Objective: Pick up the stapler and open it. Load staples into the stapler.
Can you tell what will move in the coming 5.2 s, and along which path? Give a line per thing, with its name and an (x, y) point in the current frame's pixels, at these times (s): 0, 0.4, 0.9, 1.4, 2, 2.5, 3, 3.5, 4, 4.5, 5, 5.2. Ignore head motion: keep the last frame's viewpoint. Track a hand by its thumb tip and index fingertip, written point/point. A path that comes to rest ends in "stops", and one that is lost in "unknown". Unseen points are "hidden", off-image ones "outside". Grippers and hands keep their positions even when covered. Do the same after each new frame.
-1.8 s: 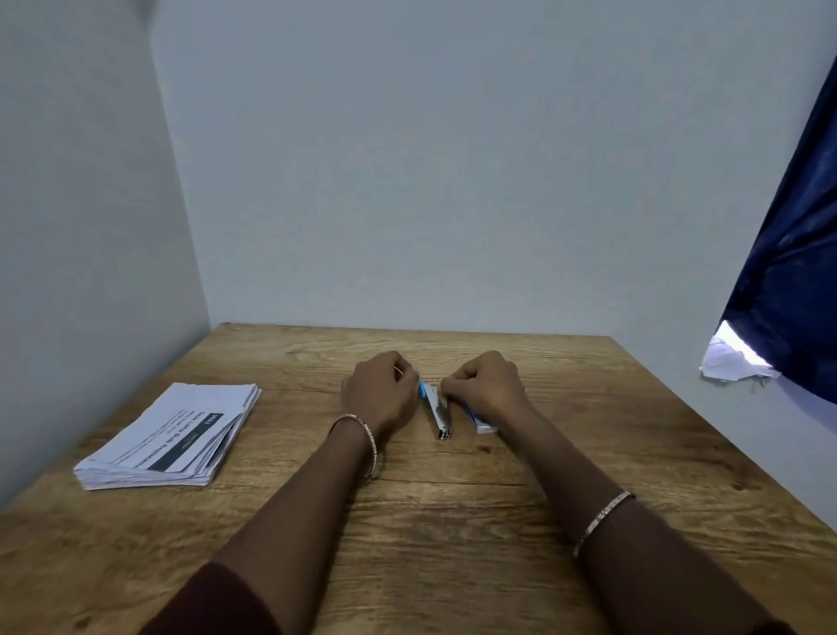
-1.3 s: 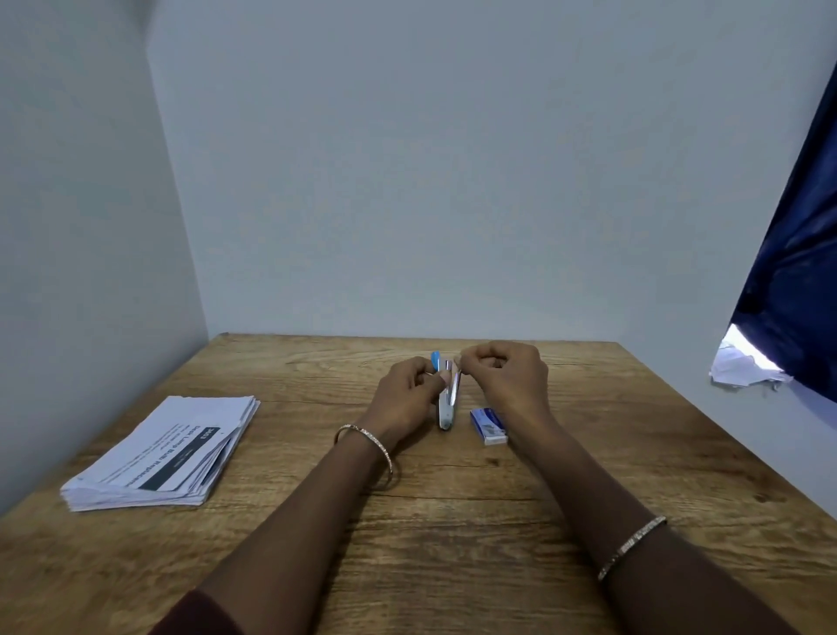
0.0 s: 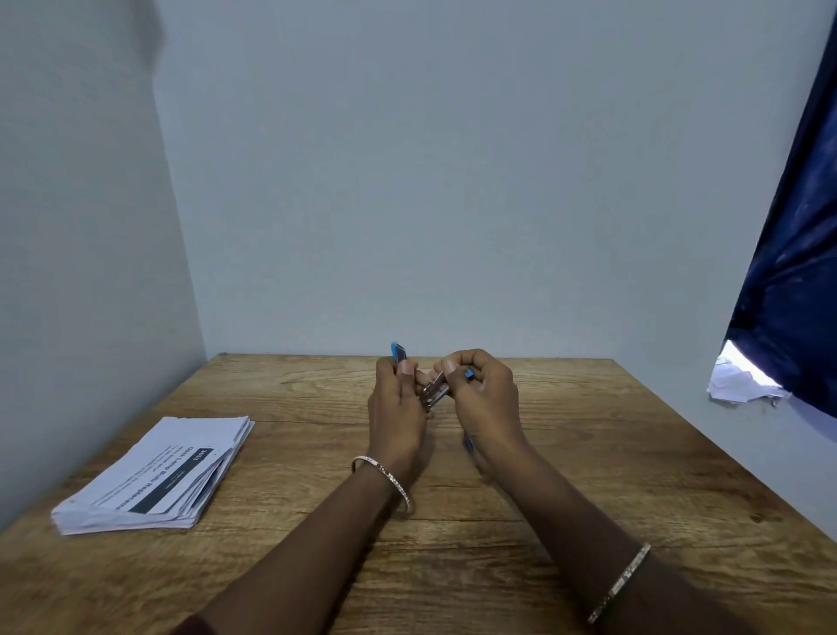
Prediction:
silver stapler with blue tips: (430, 390) (421, 389) (450, 383) (424, 416) (412, 421) (417, 425) (408, 421) (419, 417) (424, 411) stops
left hand: (403, 357)/(415, 367) (382, 347)/(401, 354) (385, 333)/(447, 382) (431, 376)/(446, 401) (412, 374)/(427, 408) (417, 383)/(437, 402) (405, 384)/(425, 395) (423, 374)/(436, 402) (427, 361)/(443, 394) (428, 360)/(444, 385) (424, 362)/(450, 381) (425, 366)/(454, 376)
right hand: (446, 363)/(443, 365) (451, 365)/(453, 370) (488, 352)/(494, 339) (450, 368)/(441, 342) (426, 379)/(415, 364) (424, 389)/(423, 382) (413, 375)/(425, 380) (424, 392)/(439, 380) (431, 377)/(452, 367) (433, 371)/(449, 357) (433, 372)/(439, 361) (430, 374)/(436, 370)

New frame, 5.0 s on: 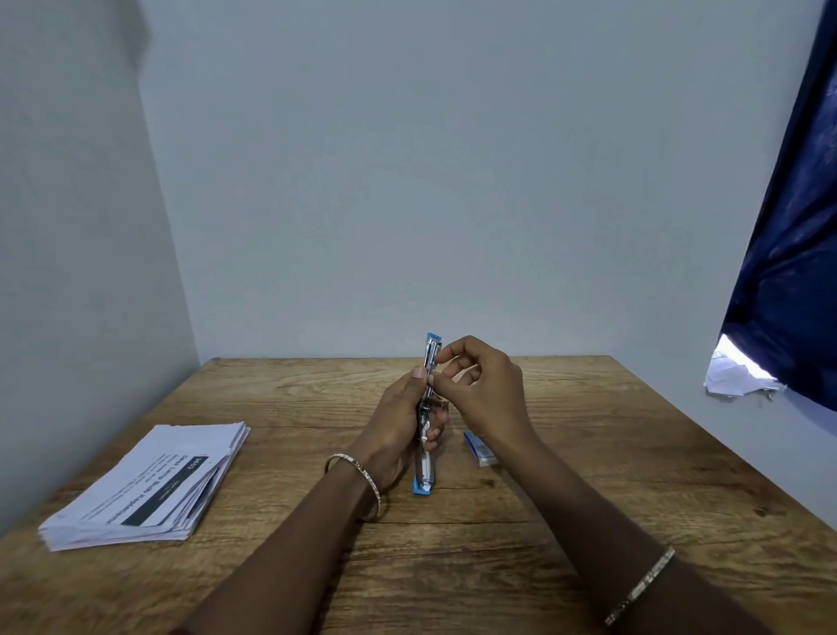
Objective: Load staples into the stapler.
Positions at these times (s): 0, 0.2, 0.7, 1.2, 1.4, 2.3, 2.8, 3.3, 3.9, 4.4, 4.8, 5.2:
silver stapler with blue tips: (425, 412) (426, 415) (425, 420) (422, 423) (422, 424) (413, 425) (417, 434) (413, 441) (415, 441) (410, 439) stops
small blue and white staple box: (480, 449) (480, 449) (480, 449) (480, 449) (480, 449) (480, 449) (480, 449) (482, 445) (456, 396) (441, 390) stops
small piece of staples: hidden hidden hidden hidden hidden (473, 379) (515, 441) hidden hidden hidden hidden hidden
left hand: (423, 364)/(449, 382) (424, 367)/(453, 377) (427, 373)/(455, 382) (427, 376)/(452, 388) (429, 379)/(450, 393) (419, 372)/(437, 399) (440, 406)/(435, 402) (450, 406)/(451, 403) (454, 394)/(448, 387) (437, 383)/(423, 389) (428, 379)/(420, 376) (432, 386)/(424, 380)
right hand: (432, 373)/(438, 362) (429, 375)/(435, 371) (428, 387)/(438, 378) (427, 389)/(437, 382) (430, 396)/(439, 388) (477, 384)/(475, 371) (518, 442)/(513, 430) (477, 465)/(473, 413) (454, 417)/(465, 384) (460, 410)/(464, 398) (471, 411)/(461, 392) (469, 403)/(464, 396)

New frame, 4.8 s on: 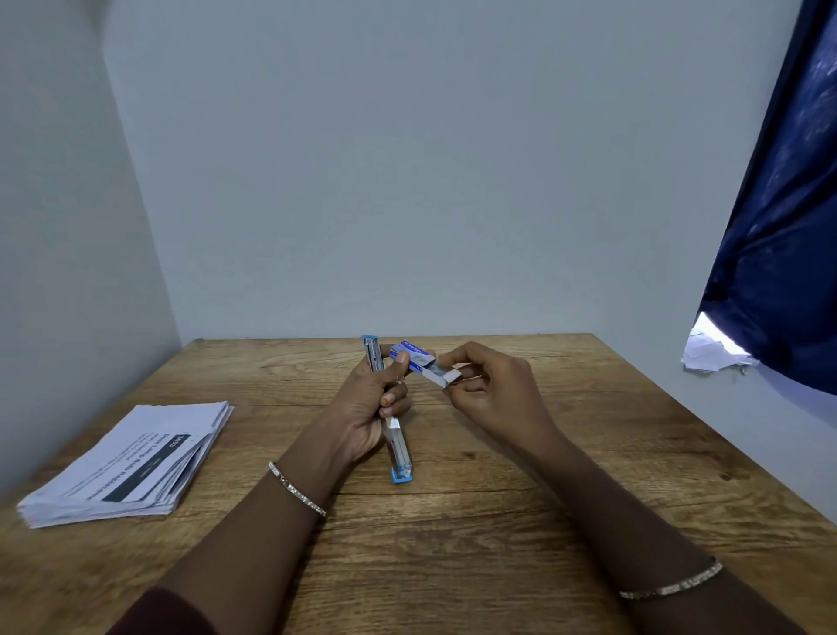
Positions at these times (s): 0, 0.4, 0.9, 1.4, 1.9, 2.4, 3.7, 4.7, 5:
silver stapler with blue tips: (388, 411) (393, 412) (397, 416) (390, 413) (403, 419) (409, 423) (415, 427) (434, 428) (435, 428)
small blue and white staple box: (418, 360) (423, 364) (425, 371) (410, 363) (427, 365) (442, 376) (461, 409) stops
strip of staples: hidden hidden hidden (450, 383) hidden hidden hidden (431, 378) (431, 387)
left hand: (410, 356)/(403, 353) (415, 362)/(407, 357) (421, 367)/(412, 365) (407, 357)/(392, 358) (427, 359)/(425, 347) (438, 375)/(436, 362) (406, 355)/(426, 375) (422, 361)/(453, 372) (425, 362)/(447, 371)
right hand: (452, 386)/(443, 368) (451, 378)/(446, 372) (448, 387)/(446, 387) (454, 384)/(452, 378) (444, 379)/(446, 371) (473, 360)/(463, 357) (470, 353)/(461, 351) (436, 381)/(435, 368) (436, 390)/(436, 378)

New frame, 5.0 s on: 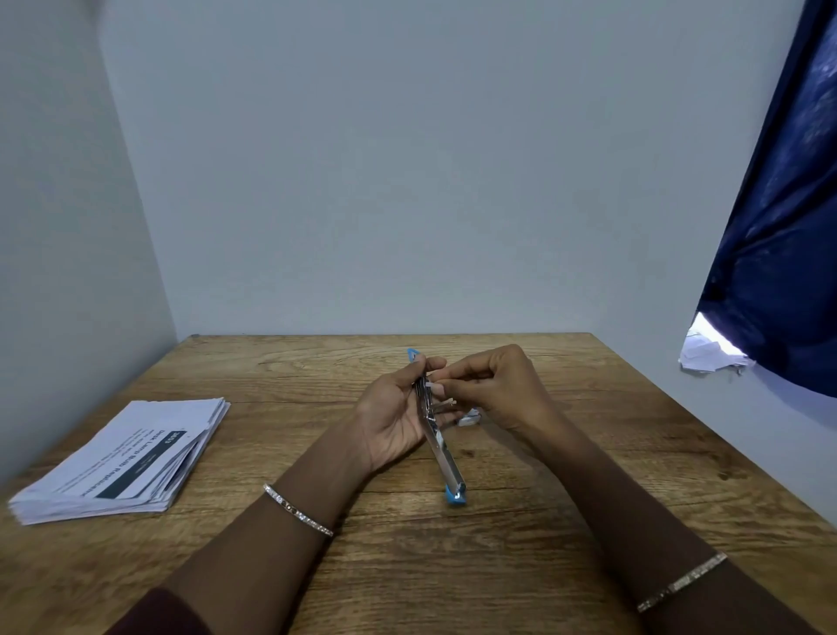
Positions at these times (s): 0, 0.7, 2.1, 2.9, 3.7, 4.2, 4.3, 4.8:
silver stapler with blue tips: (434, 427) (439, 434) (422, 435) (413, 429) (415, 425) (388, 397) (391, 378) (431, 355)
left hand: (425, 360)/(447, 369) (431, 364)/(460, 369) (427, 370)/(454, 378) (410, 366)/(457, 380) (412, 362)/(458, 370) (370, 343)/(401, 340) (374, 341)/(405, 338) (418, 341)/(448, 346)
right hand: (435, 388)/(435, 376) (435, 398)/(436, 386) (454, 393)/(424, 379) (416, 397)/(419, 383) (442, 380)/(427, 367) (409, 414)/(393, 391) (411, 390)/(402, 374) (438, 353)/(433, 340)

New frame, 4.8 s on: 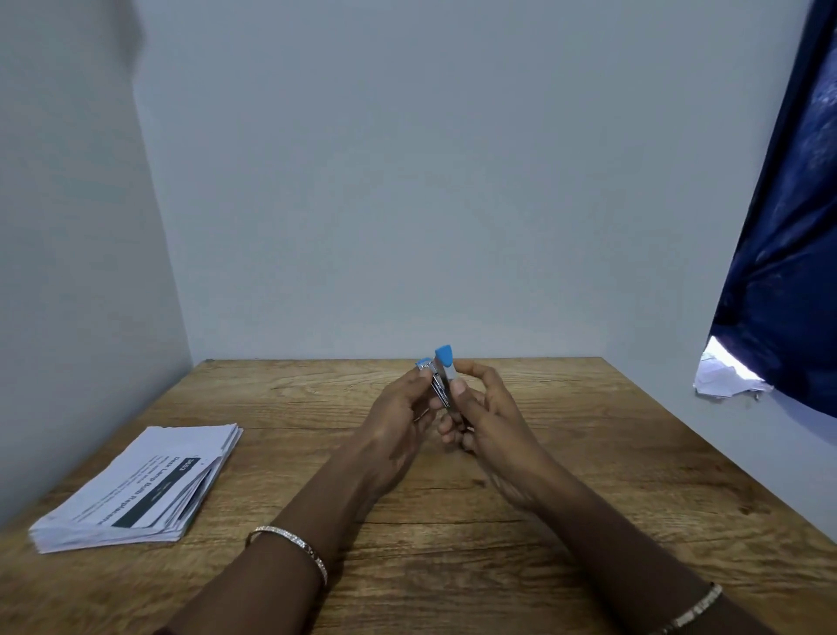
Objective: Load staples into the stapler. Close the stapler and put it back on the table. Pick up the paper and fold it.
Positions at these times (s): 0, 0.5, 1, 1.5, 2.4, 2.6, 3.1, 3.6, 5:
silver stapler with blue tips: (442, 382) (440, 393) (449, 393) (428, 435) (435, 457) stops
printed paper sheet with dark stripe: (141, 481) (141, 481) (141, 481) (141, 481) (141, 481) (141, 481) (152, 486) (141, 489) (407, 405)
left hand: (429, 367)/(459, 373) (439, 366)/(452, 368) (392, 354)/(422, 366) (381, 376)/(398, 381) (240, 425)/(253, 412) (167, 458)/(150, 444) (158, 486)/(130, 471) (188, 489)/(116, 484) (387, 369)/(387, 369)
right hand: (449, 380)/(444, 366) (445, 394)/(429, 390) (449, 384)/(440, 380) (416, 427)/(433, 425) (322, 436)/(324, 442) (263, 450)/(265, 457) (263, 478)/(262, 485) (283, 461)/(279, 470) (418, 377)/(413, 371)

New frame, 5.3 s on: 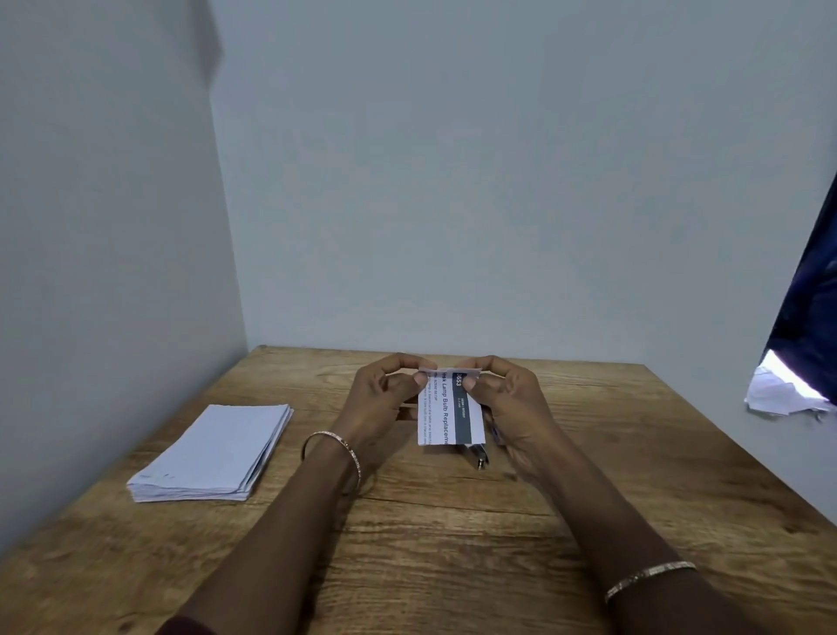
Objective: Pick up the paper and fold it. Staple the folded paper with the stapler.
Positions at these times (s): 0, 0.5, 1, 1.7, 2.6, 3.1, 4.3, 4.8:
silver stapler with blue tips: (475, 453) (475, 453) (475, 453) (475, 453) (475, 453) (475, 453) (448, 417) (450, 415)
printed paper sheet with dark stripe: (450, 407) (454, 409) (453, 415) (448, 414) (451, 410) (450, 375) (418, 352) (431, 357)
left hand: (427, 376)/(433, 373) (409, 367)/(421, 375) (435, 377)/(440, 392) (438, 380)/(439, 385) (433, 375)/(439, 382) (406, 341)/(423, 391) (416, 376)/(414, 377) (428, 382)/(425, 385)
right hand: (465, 380)/(460, 375) (471, 385)/(460, 384) (467, 387)/(456, 391) (442, 378)/(446, 382) (462, 376)/(467, 388) (463, 365)/(464, 357) (433, 403)/(434, 390) (438, 402)/(436, 394)

